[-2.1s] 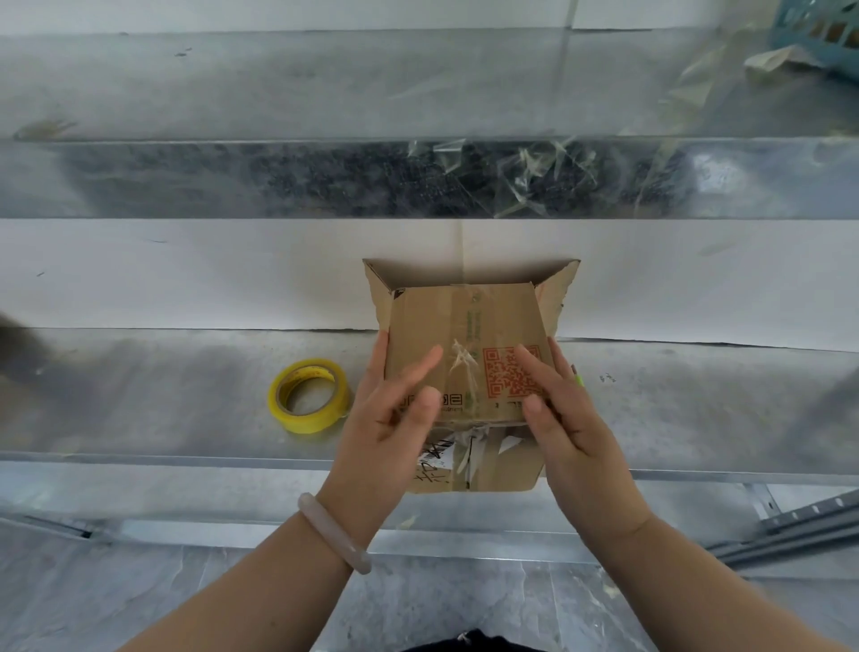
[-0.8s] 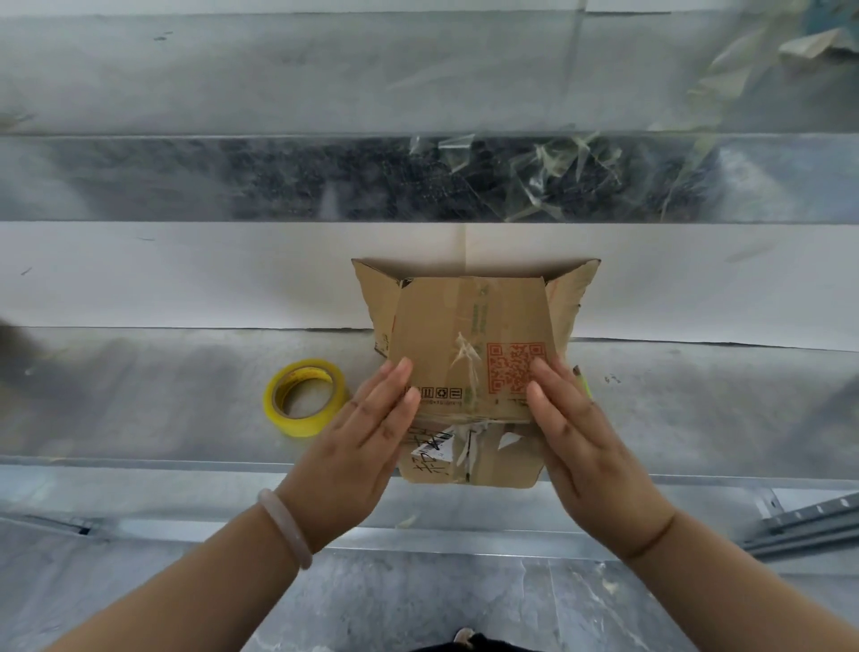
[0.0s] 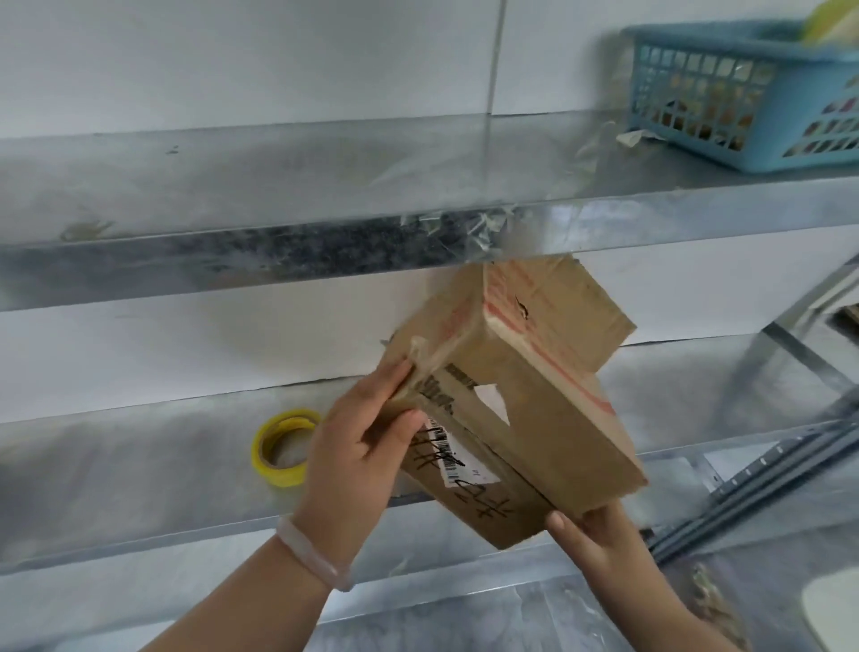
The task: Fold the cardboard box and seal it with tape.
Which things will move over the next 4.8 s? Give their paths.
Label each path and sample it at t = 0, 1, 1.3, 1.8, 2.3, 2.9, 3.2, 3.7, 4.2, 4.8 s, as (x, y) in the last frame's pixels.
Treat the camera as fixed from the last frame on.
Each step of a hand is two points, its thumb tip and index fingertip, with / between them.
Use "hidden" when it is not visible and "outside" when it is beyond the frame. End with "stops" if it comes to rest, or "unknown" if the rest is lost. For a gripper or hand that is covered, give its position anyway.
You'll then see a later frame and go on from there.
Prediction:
brown cardboard box with red print: (510, 397) (422, 390) stops
yellow tape roll: (287, 448) (287, 448) (292, 445) (298, 422) (295, 392) (298, 395) (304, 412) (267, 453) (300, 436) (305, 435)
left hand: (420, 410)/(412, 359) (368, 448)/(352, 393) (312, 488)/(305, 452) (283, 456)/(287, 431) (286, 430)/(293, 387) (295, 405)/(300, 379) (293, 402)/(290, 400) (254, 415)/(232, 457) (325, 440)/(280, 439) (333, 439)/(299, 430)
right hand: (538, 518)/(553, 455) (449, 438)/(431, 403) (452, 452)/(444, 395) (361, 419)/(359, 364) (332, 385)/(329, 384) (319, 394)/(344, 398) (331, 374)/(358, 369) (410, 388)/(438, 384) (510, 426)/(536, 418) (525, 410)/(544, 415)

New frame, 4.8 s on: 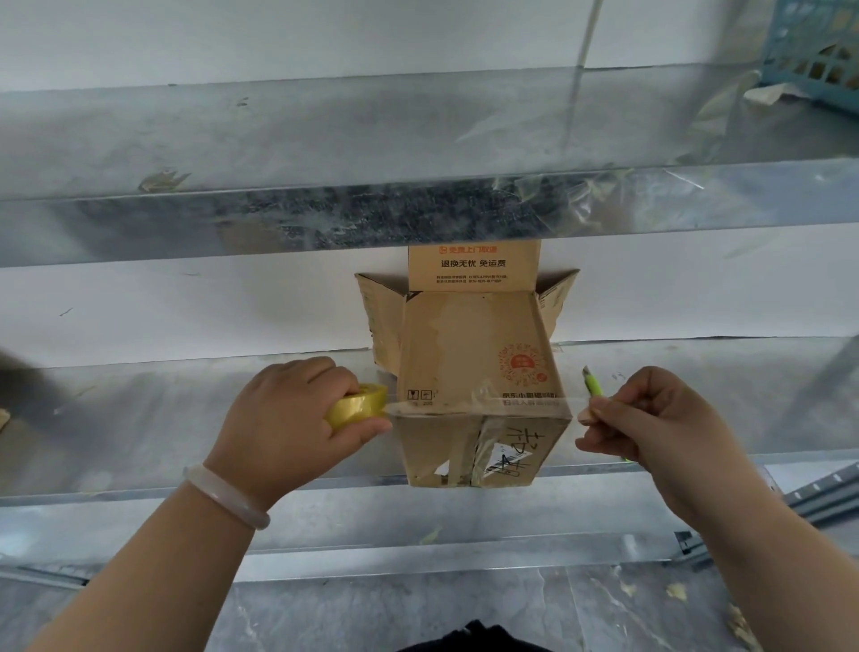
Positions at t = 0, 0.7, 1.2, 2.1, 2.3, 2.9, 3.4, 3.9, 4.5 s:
yellow tape roll: (356, 406) (371, 407) (369, 412) (367, 412) (368, 412) (359, 404) (340, 407) (350, 406) (368, 428)
green utility knife: (593, 387) (593, 387) (593, 387) (593, 387) (593, 387) (593, 387) (593, 387) (593, 387) (599, 410)
left hand: (389, 414)/(352, 401) (399, 417)/(364, 406) (399, 420)/(366, 411) (399, 419)/(366, 409) (404, 419)/(368, 409) (395, 418)/(387, 385) (371, 426)/(377, 379) (380, 407)/(386, 412) (380, 424)/(390, 420)
right hand: (590, 403)/(613, 410) (572, 411)/(584, 423) (584, 401)/(581, 391) (460, 410)/(448, 384) (465, 412)/(448, 386) (409, 404)/(404, 383) (412, 402)/(406, 382) (418, 405)/(404, 373) (613, 446)/(613, 450)

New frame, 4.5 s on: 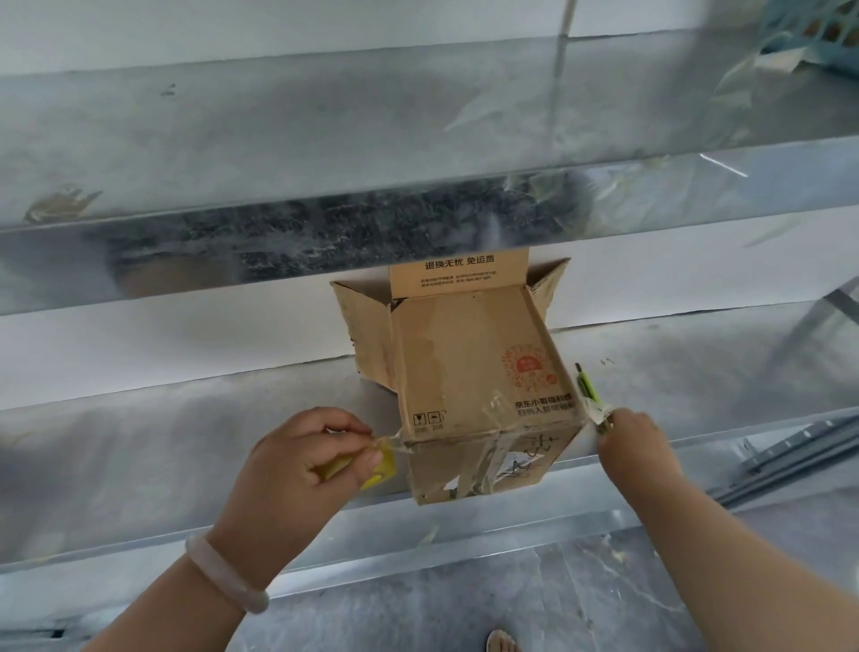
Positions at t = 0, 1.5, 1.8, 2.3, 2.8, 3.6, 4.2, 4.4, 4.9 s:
brown cardboard box with red print: (476, 376) (476, 376) (476, 376) (476, 376) (476, 376) (501, 374) (506, 374) (496, 375) (496, 371)
yellow tape roll: (362, 465) (341, 484) (334, 491) (335, 467) (348, 414) (325, 450) stops
green utility knife: (592, 399) (395, 447) (386, 444) (397, 440) (624, 372) (640, 427) stops
left hand: (375, 456)/(385, 447) (359, 442)/(357, 444) (348, 434)/(348, 443) (343, 428)/(342, 439) (351, 425)/(348, 427) (440, 399)/(394, 359) (451, 398)/(422, 345) (521, 433)/(512, 395) (488, 416)/(483, 369)
right hand: (610, 435)/(611, 440) (431, 630)/(414, 470) (417, 633)/(398, 464) (458, 576)/(418, 449) (652, 401)/(640, 375) (592, 409)/(603, 350) (582, 391)/(580, 345) (538, 432)/(525, 392) (562, 405)/(544, 354)

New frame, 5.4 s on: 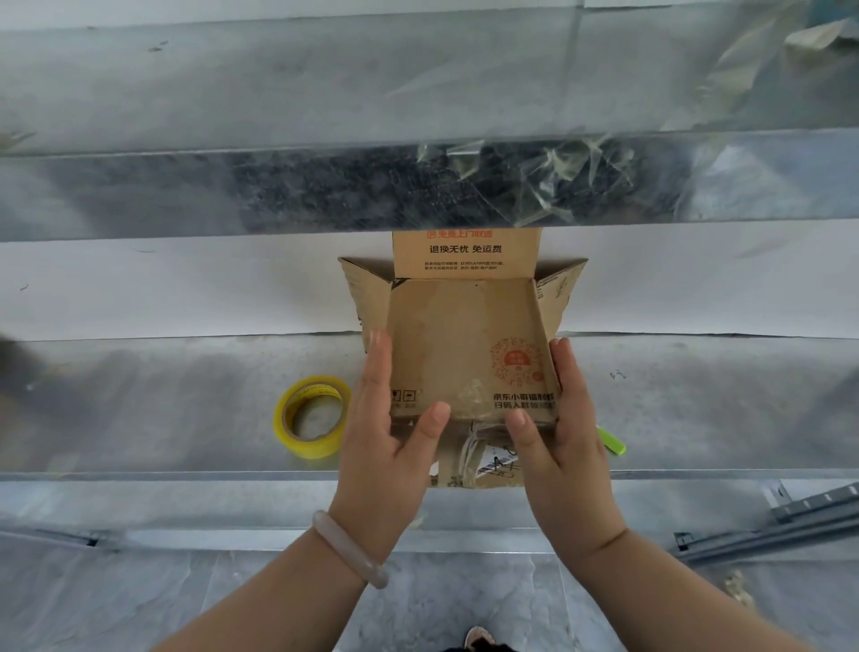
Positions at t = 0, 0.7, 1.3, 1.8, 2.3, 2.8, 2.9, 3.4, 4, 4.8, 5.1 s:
brown cardboard box with red print: (468, 363) (467, 366) (496, 415) (488, 467) (463, 433) (464, 429) (460, 428) (458, 423) (461, 419) (472, 423) (457, 423)
left hand: (441, 395)/(383, 327) (439, 391)/(428, 337) (408, 445)/(394, 364) (367, 461)/(376, 393) (388, 405)/(388, 366) (398, 375)/(373, 327) (406, 374)/(387, 317) (434, 372)/(427, 323) (447, 351)/(411, 303) (394, 367)/(405, 355) (295, 350)/(327, 299)
right hand: (513, 408)/(559, 339) (522, 391)/(554, 338) (615, 508)/(720, 433) (612, 398)/(649, 374) (532, 353)/(547, 318) (528, 374)/(565, 326) (516, 371)/(542, 317) (478, 375)/(523, 307) (486, 350)/(528, 302) (545, 373)/(536, 377) (645, 319)/(571, 343)

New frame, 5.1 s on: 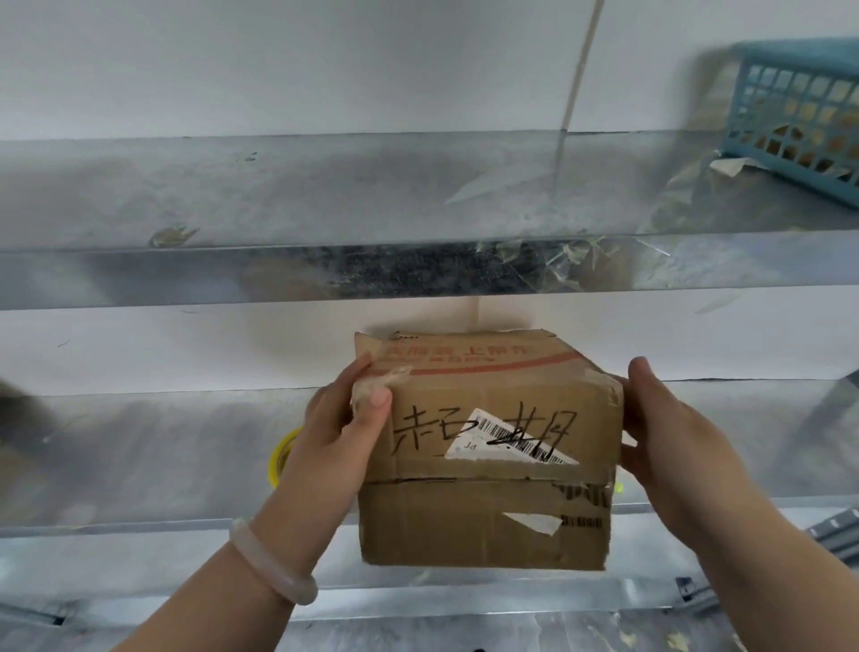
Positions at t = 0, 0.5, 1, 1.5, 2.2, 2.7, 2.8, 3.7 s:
brown cardboard box with red print: (487, 450) (465, 429) (452, 470) (476, 466) (146, 529) outside outside outside
left hand: (375, 387)/(377, 348) (387, 469)/(375, 396) (342, 445)/(358, 432) (409, 494)/(395, 459) outside outside outside outside
right hand: (632, 361)/(575, 382) (582, 475)/(559, 406) (587, 431)/(553, 447) (542, 454)/(560, 414) (309, 487)/(317, 477) (16, 387)/(18, 404) (37, 391)/(61, 404) outside

